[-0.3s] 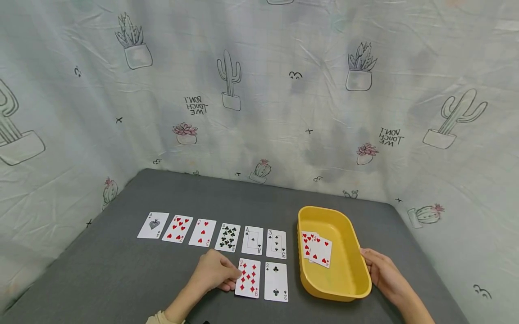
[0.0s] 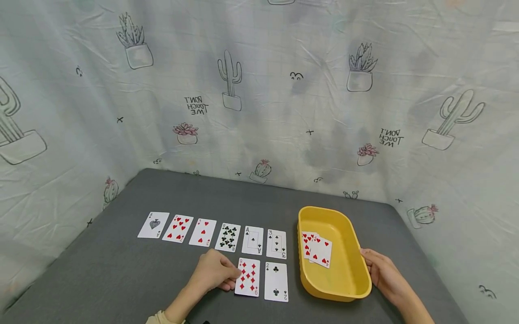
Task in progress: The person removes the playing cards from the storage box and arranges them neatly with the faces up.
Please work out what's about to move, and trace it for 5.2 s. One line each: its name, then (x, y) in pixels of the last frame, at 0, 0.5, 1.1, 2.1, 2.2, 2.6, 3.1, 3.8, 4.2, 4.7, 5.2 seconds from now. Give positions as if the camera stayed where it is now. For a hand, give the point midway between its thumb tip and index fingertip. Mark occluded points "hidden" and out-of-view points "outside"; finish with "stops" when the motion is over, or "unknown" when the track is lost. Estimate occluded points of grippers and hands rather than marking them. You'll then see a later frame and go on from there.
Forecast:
ten of diamonds playing card: (247, 277) (248, 276) (251, 261) stops
four of hearts playing card: (321, 251) (321, 251) (321, 251) (322, 251) (323, 253) (334, 258) (346, 259) (349, 261) (351, 261) (351, 256) (304, 235)
left hand: (236, 278) (236, 275) (303, 232) (325, 231) (325, 232) (322, 235) (326, 238) (337, 249) (341, 254) (340, 248) (292, 229)

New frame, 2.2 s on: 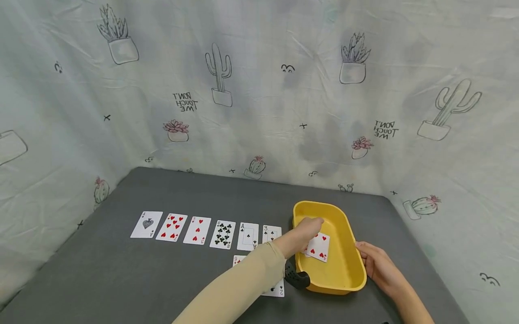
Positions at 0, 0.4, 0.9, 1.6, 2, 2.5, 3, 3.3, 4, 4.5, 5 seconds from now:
four of hearts playing card: (319, 247) (330, 252) (341, 252) (345, 255) (346, 254) (347, 249) (299, 230) (243, 236) (211, 263) (213, 270) (213, 271)
left hand: (320, 226) (317, 229) (321, 232) (332, 243) (336, 248) (335, 242) (287, 224) (232, 228) (201, 252) (202, 260) (202, 264)

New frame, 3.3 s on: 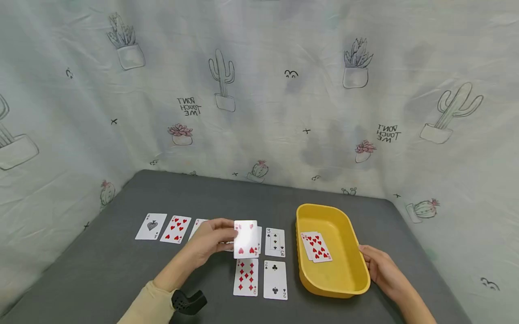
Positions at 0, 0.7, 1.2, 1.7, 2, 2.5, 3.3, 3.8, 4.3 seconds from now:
four of hearts playing card: (246, 239) (213, 265) (215, 272) (215, 273) (214, 273) (212, 273) (212, 273) (213, 274) (215, 267)
left hand: (235, 231) (205, 254) (205, 263) (205, 267) (205, 266) (203, 266) (203, 264) (203, 264) (231, 239)

